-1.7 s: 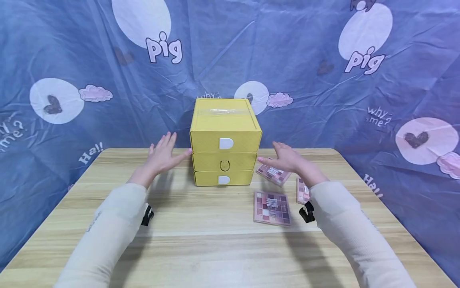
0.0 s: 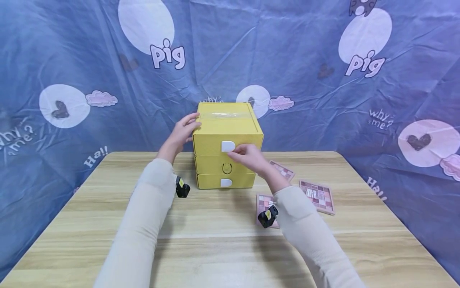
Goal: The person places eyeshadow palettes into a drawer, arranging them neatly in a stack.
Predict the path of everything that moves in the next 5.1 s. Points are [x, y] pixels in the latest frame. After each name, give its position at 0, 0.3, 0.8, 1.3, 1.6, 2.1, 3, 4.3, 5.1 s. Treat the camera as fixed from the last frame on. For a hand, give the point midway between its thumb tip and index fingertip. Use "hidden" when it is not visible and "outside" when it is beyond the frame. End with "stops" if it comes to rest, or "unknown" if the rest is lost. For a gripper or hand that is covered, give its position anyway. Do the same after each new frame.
yellow drawer with white handle: [228, 144] [228, 144] [228, 144] [228, 149] [229, 151] [230, 155] [231, 161] stops
right hand: [233, 156] [233, 153] [233, 152] [234, 158] [235, 163] [236, 171] [238, 185] [261, 205] [285, 215]

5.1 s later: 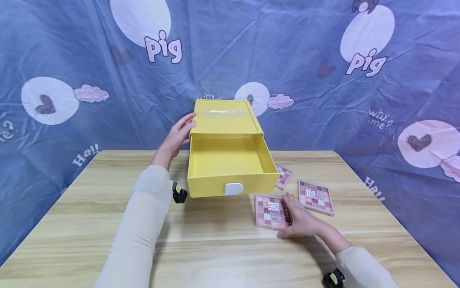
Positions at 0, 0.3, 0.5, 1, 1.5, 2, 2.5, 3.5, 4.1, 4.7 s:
pink eyeshadow palette: [273, 212] [274, 212] [274, 213] [279, 213] [295, 194] [302, 166] [301, 142] [247, 141] [223, 153] [215, 162]
right hand: [286, 216] [288, 217] [289, 216] [295, 216] [313, 196] [322, 168] [321, 143] [264, 140] [241, 153] [230, 159]

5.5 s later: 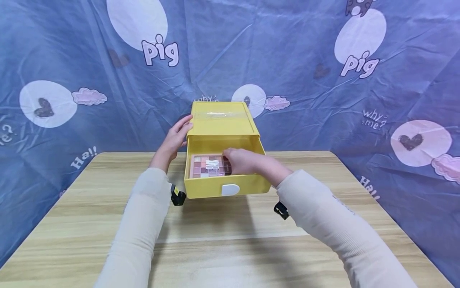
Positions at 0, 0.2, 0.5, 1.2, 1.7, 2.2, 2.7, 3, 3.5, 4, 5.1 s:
pink eyeshadow palette: [277, 177] [277, 177] [277, 177] [277, 177] [277, 177] [277, 177] [277, 177] [275, 167] [275, 171] [275, 171] [273, 162]
right hand: [226, 168] [226, 167] [226, 168] [250, 128] [277, 135] [282, 156] [282, 168] [279, 179] [282, 182] [282, 183] [290, 174]

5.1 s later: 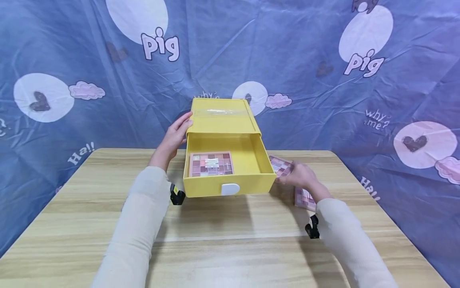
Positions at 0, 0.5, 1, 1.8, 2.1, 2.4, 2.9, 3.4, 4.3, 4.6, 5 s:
pink eyeshadow palette: [279, 167] [282, 162] [287, 149] [292, 134] [285, 131] [271, 129] [244, 136] [227, 146] [215, 160] stops
right hand: [290, 173] [298, 164] [303, 155] [310, 139] [304, 134] [289, 131] [264, 137] [247, 146] [232, 160] [229, 165] [230, 164]

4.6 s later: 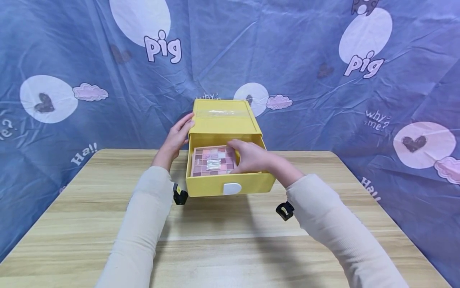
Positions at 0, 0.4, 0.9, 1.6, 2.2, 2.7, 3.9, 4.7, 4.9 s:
right hand: [231, 165] [231, 165] [231, 157] [253, 134] [300, 139] [313, 160] [322, 190] [321, 202] [322, 203]

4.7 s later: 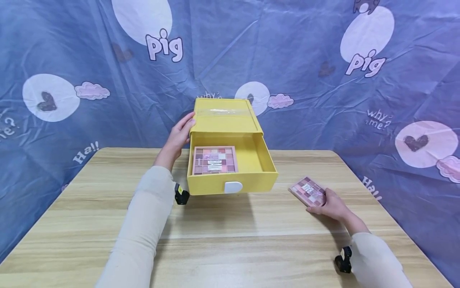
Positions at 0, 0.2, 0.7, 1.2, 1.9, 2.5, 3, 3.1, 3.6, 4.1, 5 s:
pink eyeshadow palette with bold white lettering: [309, 193] [308, 192] [308, 191] [305, 175] [299, 152] [292, 135] [282, 123] [279, 122] [259, 127] [242, 135] [226, 144]
right hand: [322, 202] [323, 202] [322, 200] [321, 182] [314, 161] [309, 143] [298, 134] [296, 133] [277, 133] [262, 137] [244, 146]

